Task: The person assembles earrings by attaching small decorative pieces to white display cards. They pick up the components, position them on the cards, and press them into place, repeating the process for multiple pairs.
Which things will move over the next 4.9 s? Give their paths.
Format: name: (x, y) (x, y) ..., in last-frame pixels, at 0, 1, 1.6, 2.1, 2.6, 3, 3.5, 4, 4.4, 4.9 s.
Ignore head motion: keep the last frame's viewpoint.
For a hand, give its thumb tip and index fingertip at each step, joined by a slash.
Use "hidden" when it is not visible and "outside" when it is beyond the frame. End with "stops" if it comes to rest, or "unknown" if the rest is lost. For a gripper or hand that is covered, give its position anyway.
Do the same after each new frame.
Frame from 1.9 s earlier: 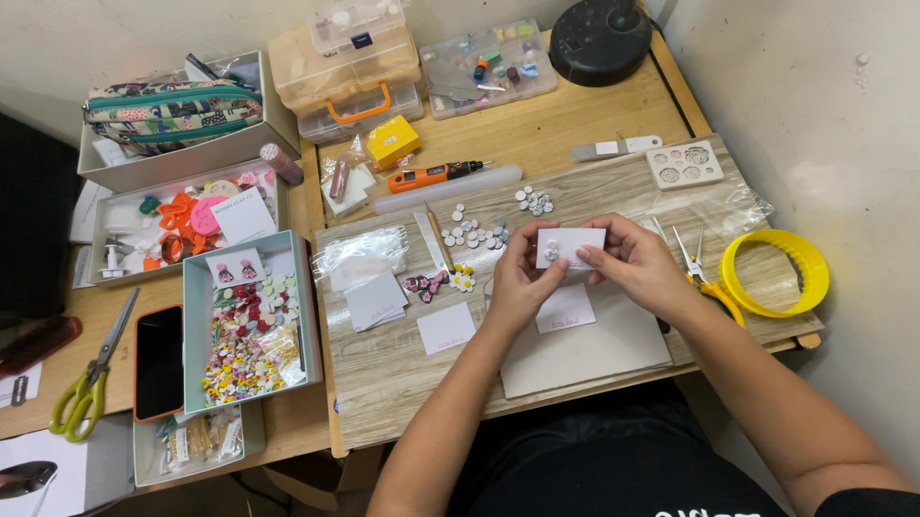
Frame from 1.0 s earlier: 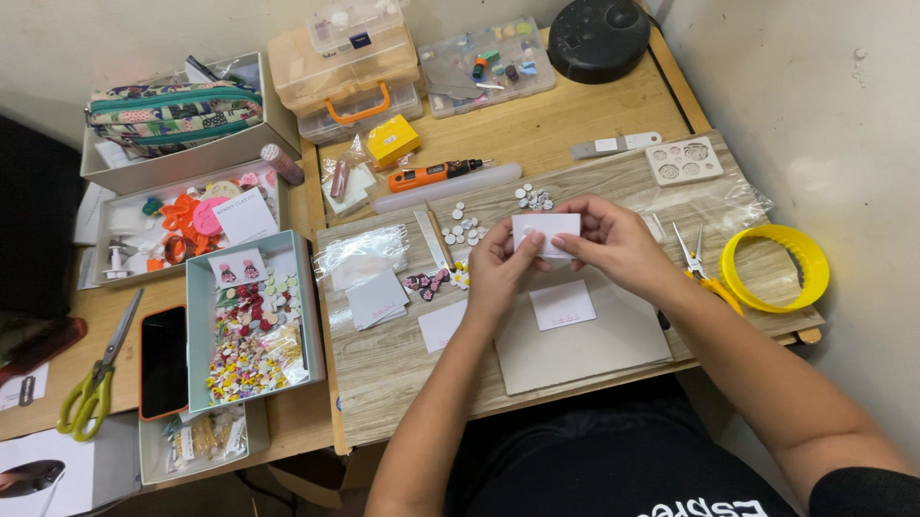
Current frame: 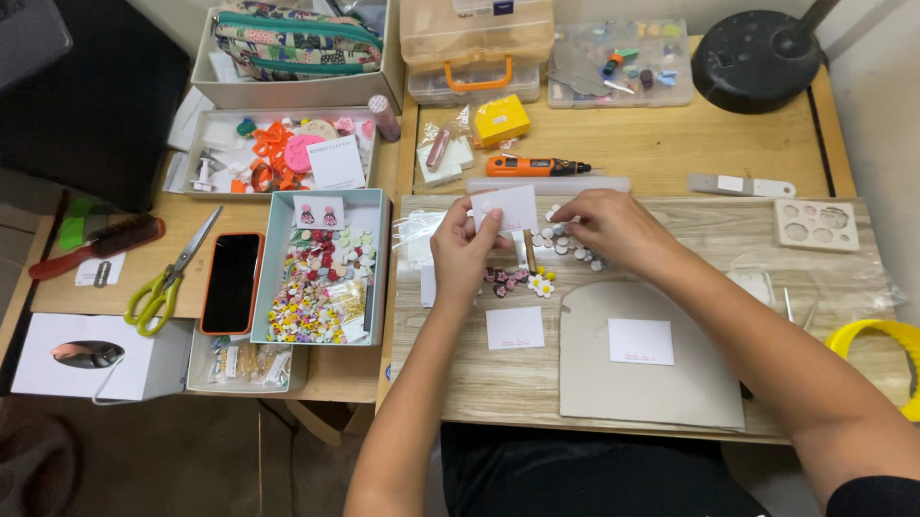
white display card with earring: (505, 210) (501, 215) (515, 216) (611, 248) (643, 270) (631, 276) (644, 289) stops
white and grey disc earring: hidden hidden (585, 233) (676, 265) (703, 280) (683, 294) (659, 298) stops
left hand: (498, 212)/(492, 198) (493, 219)/(489, 202) (501, 219)/(497, 203) (598, 240)/(597, 230) (623, 249)/(631, 252) (631, 268)/(630, 255) (645, 271)/(653, 271) (642, 271)/(655, 273) (646, 271)/(655, 278) (631, 265)/(644, 274)
right hand: (568, 228)/(558, 220) (543, 242)/(549, 237) (598, 212)/(594, 221) (685, 247)/(675, 242) (705, 274)/(697, 255) (685, 288)/(688, 272) (667, 292)/(670, 281) (664, 293)/(667, 281) (663, 294)/(667, 283) (678, 285)/(683, 268)

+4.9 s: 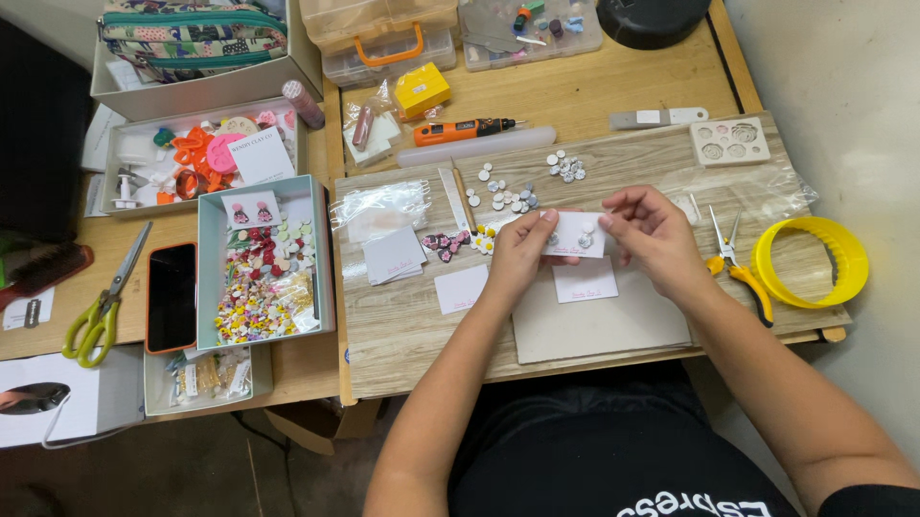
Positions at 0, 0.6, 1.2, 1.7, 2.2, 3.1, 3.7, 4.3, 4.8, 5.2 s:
white display card with earring: (574, 234) (559, 237) (607, 208) (643, 199) (640, 202) (639, 204) (638, 205) (642, 218) (584, 249) (574, 262)
white and grey disc earring: (586, 236) hidden hidden hidden hidden hidden hidden (653, 226) (598, 252) (587, 264)
left hand: (557, 208)/(572, 216) (576, 229)/(568, 216) (628, 205)/(617, 195) (662, 191)/(650, 186) (660, 195)/(645, 190) (658, 196)/(643, 190) (657, 197)/(645, 193) (665, 211)/(651, 207) (597, 240)/(588, 233) (585, 249)/(579, 243)
right hand: (602, 219)/(606, 203) (592, 232)/(592, 215) (653, 190)/(642, 183) (691, 211)/(696, 214) (683, 218)/(694, 219) (675, 215)/(689, 215) (689, 210)/(700, 208) (691, 201)/(703, 203) (627, 221)/(631, 220) (609, 231)/(613, 228)

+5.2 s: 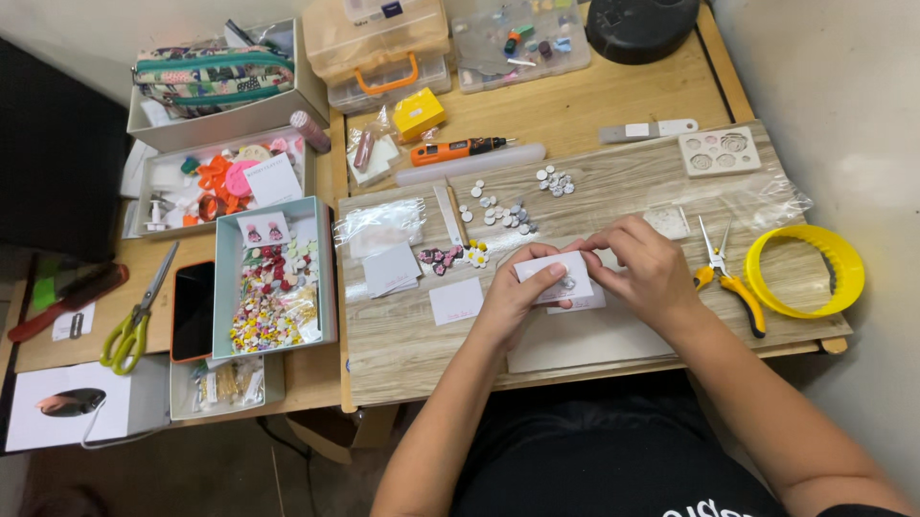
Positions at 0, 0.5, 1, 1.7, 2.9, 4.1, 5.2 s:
white display card with earring: (553, 279) (545, 281) (548, 287) (558, 289) (560, 295) stops
white and grey disc earring: (566, 280) (558, 282) (561, 288) (569, 292) (576, 303) stops
left hand: (562, 266)/(560, 260) (552, 268)/(553, 260) (557, 275)/(556, 266) (567, 283)/(562, 272) (572, 302)/(566, 288) stops
right hand: (584, 248)/(586, 246) (578, 250)/(576, 249) (576, 253)/(577, 253) (587, 259)/(586, 258) (582, 287)/(581, 293) (577, 289)/(572, 293) (587, 283)/(583, 287)

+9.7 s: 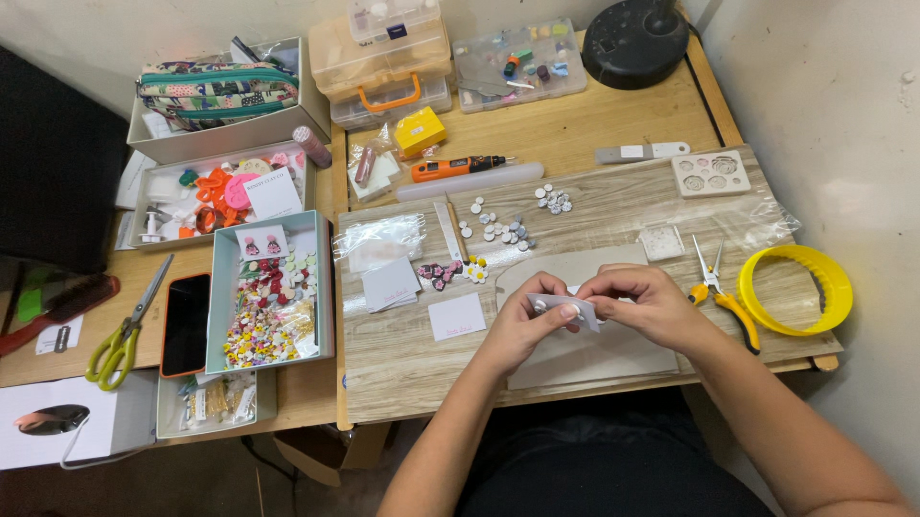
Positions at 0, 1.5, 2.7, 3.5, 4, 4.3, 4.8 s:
white display card with earring: (563, 309) (566, 287) (574, 288) (575, 291) (574, 295) stops
white and grey disc earring: (579, 313) (581, 287) hidden hidden hidden (592, 295) (584, 298)
left hand: (575, 310)/(565, 300) (553, 283)/(552, 267) (563, 287)/(562, 266) (567, 292)/(569, 271) (563, 295)/(565, 275) (549, 283)/(564, 273) (556, 291)/(564, 276)
right hand: (586, 300)/(582, 304) (582, 300)/(573, 271) (584, 285)/(574, 273) (583, 287)/(575, 276) (582, 291)/(572, 281) (592, 274)/(576, 280) (583, 279)/(570, 282)

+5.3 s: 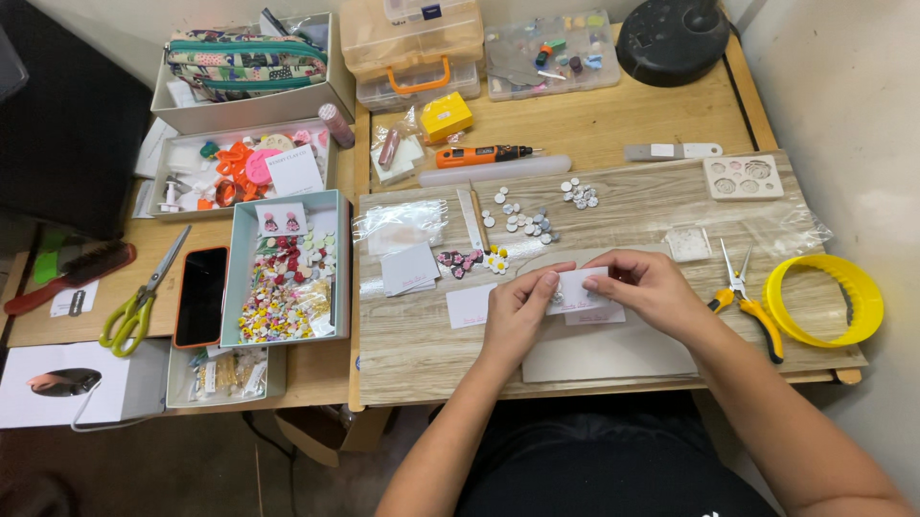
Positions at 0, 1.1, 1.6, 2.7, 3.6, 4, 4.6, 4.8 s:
white display card with earring: (576, 290) (571, 293) (576, 291) (406, 307) (407, 314) (411, 312) stops
white and grey disc earring: hidden (586, 294) (592, 292) (419, 307) (417, 313) (422, 311) (430, 308) (430, 308)
left hand: (550, 277)/(567, 266) (549, 269)/(570, 272) (551, 273)/(567, 269) (376, 301)/(381, 293) (378, 309)/(379, 300) (413, 292)/(410, 284) (584, 317)/(572, 275) (594, 324)/(582, 277)
right hand: (585, 281)/(579, 273) (589, 280)/(582, 275) (605, 271)/(588, 261) (435, 294)/(427, 279) (431, 295)/(430, 284) (485, 261)/(483, 253) (600, 300)/(601, 273) (616, 321)/(610, 278)

